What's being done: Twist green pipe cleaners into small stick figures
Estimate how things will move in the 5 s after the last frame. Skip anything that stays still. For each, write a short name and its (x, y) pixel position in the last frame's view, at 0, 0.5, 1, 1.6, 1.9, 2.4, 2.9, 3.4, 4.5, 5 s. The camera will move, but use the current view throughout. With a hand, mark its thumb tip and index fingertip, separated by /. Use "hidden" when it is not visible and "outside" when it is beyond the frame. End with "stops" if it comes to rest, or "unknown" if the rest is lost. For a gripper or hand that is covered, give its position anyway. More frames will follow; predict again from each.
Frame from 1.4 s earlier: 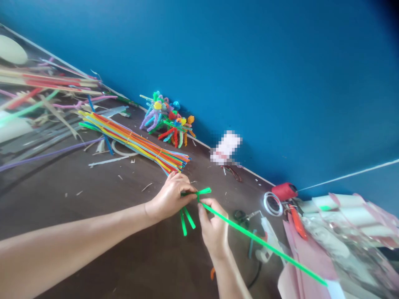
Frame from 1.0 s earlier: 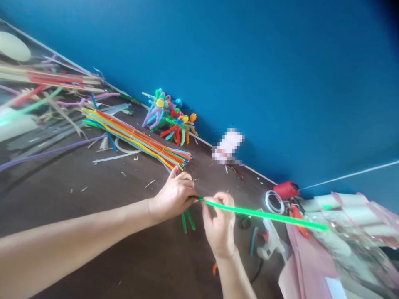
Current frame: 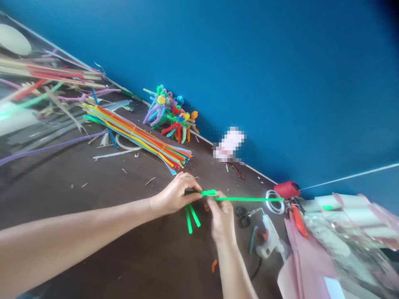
left hand: (202, 195)/(201, 194) (197, 191)/(199, 191) (196, 195)/(196, 198) (201, 200)/(204, 199) (198, 191)/(198, 191) (197, 190)/(200, 191) (200, 197)/(203, 193) (198, 190)/(198, 191) (196, 199)/(195, 204) (200, 197)/(201, 199)
right hand: (208, 196)/(209, 200) (201, 201)/(199, 203) (201, 203)/(198, 203) (212, 196)/(212, 195) (204, 196)/(205, 203) (201, 199)/(204, 191) (207, 196)/(203, 193) (201, 199)/(201, 198) (210, 202)/(207, 201) (212, 195)/(213, 200)

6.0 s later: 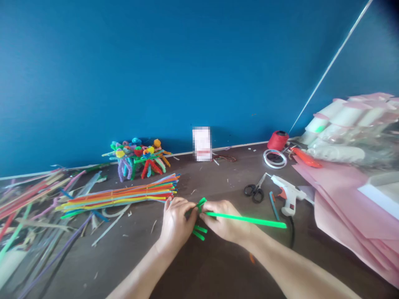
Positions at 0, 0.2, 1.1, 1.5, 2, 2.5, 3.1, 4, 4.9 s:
green pipe cleaner figure: (199, 206) (202, 210) (209, 215) (209, 216) (206, 215) (206, 218) (200, 206) (200, 209) (206, 215)
left hand: (195, 208)/(197, 210) (198, 212)/(202, 212) (206, 218)/(208, 219) (206, 219)/(208, 220) (204, 219)/(206, 220) (207, 223)/(212, 223) (199, 210)/(202, 212) (197, 211)/(201, 209) (201, 218)/(205, 217)
right hand: (203, 214)/(206, 222) (206, 208)/(207, 214) (208, 196)/(208, 200) (207, 197)/(208, 203) (206, 205)/(205, 207) (205, 216)/(202, 215) (206, 201)/(209, 205) (203, 213)/(203, 219) (204, 206)/(209, 208)

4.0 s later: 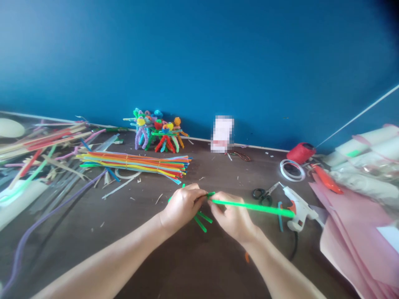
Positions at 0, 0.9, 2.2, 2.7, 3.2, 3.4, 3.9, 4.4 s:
green pipe cleaner figure: (208, 197) (215, 204) (207, 199) (211, 197) (206, 193) (207, 197) (213, 203) (214, 205)
left hand: (205, 197)/(209, 197) (210, 206)/(213, 206) (203, 199)/(203, 202) (204, 198)/(208, 198) (200, 195)/(206, 194) (202, 198)/(205, 200) (210, 203)/(211, 206) (209, 205)/(210, 208)
right hand: (212, 201)/(210, 207) (214, 195)/(218, 199) (211, 198)/(210, 203) (214, 192)/(218, 199) (209, 200)/(208, 205) (210, 200)/(208, 205) (212, 194)/(216, 197) (212, 196)/(216, 199)

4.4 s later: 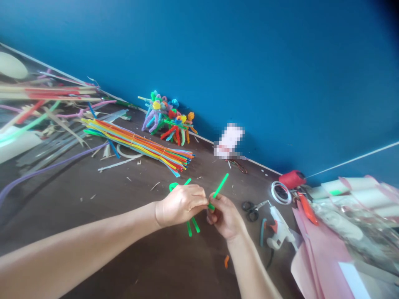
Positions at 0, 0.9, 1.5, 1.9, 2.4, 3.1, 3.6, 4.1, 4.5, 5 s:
green pipe cleaner figure: (210, 206) (208, 203) (207, 196) (204, 194) (209, 204) (205, 194) (206, 192) (202, 197) (199, 221) (204, 220)
left hand: (207, 205)/(205, 208) (206, 203)/(202, 206) (204, 196)/(207, 197) (199, 193)/(203, 193) (208, 202)/(208, 207) (202, 192)/(207, 194) (202, 192)/(206, 193) (205, 200)/(213, 174) (206, 180)/(207, 186) (216, 209)/(214, 210)
right hand: (210, 198)/(212, 201) (209, 198)/(211, 201) (211, 193)/(213, 200) (208, 199)/(206, 201) (211, 195)/(212, 200) (206, 197)/(208, 205) (205, 195)/(208, 198) (213, 191)/(211, 196) (225, 200)/(220, 202) (221, 204)/(216, 203)

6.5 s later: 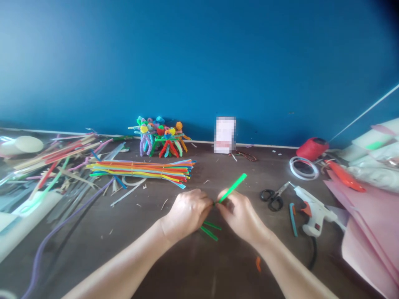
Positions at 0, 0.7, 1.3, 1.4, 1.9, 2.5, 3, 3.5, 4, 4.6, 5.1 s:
green pipe cleaner figure: (213, 204) (214, 198) (210, 198) (211, 200) (219, 212) (211, 196) (212, 203) (210, 211) (207, 218) (212, 215) (213, 218)
left hand: (210, 206)/(210, 211) (215, 201)/(215, 206) (208, 200)/(208, 204) (207, 202)/(210, 204) (216, 211)/(211, 216) (208, 197)/(209, 201) (211, 199)/(206, 177) (209, 204)/(217, 207) (212, 207)/(216, 212) (209, 196)/(210, 203) (208, 203)/(204, 210)
right hand: (219, 203)/(217, 203) (218, 196)/(222, 201) (216, 203)/(214, 207) (217, 204)/(215, 209) (217, 206)/(220, 206) (215, 200)/(216, 202) (223, 193)/(224, 197) (229, 192)/(229, 191) (221, 199)/(221, 200) (219, 206)/(210, 194) (221, 208)/(218, 214)

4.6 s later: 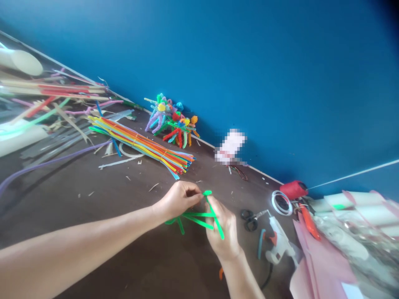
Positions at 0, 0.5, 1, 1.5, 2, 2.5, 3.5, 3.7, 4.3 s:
green pipe cleaner figure: (199, 215) (200, 218) (208, 217) (199, 220) (198, 215) (199, 225) (198, 218) (194, 222) (195, 208)
left hand: (204, 196)/(201, 203) (201, 202)/(194, 208) (207, 215)/(206, 218) (207, 202)/(205, 208) (199, 199)/(200, 202) (206, 215)/(198, 216) (199, 200)/(198, 203) (204, 208)/(194, 211) (204, 194)/(202, 180)
right hand: (209, 209)/(204, 195) (209, 212)/(205, 216) (211, 205)/(213, 208) (214, 199)/(215, 200) (207, 209)/(202, 207) (208, 206)/(209, 208) (205, 208)/(200, 207) (207, 205)/(206, 210) (208, 207)/(208, 209)

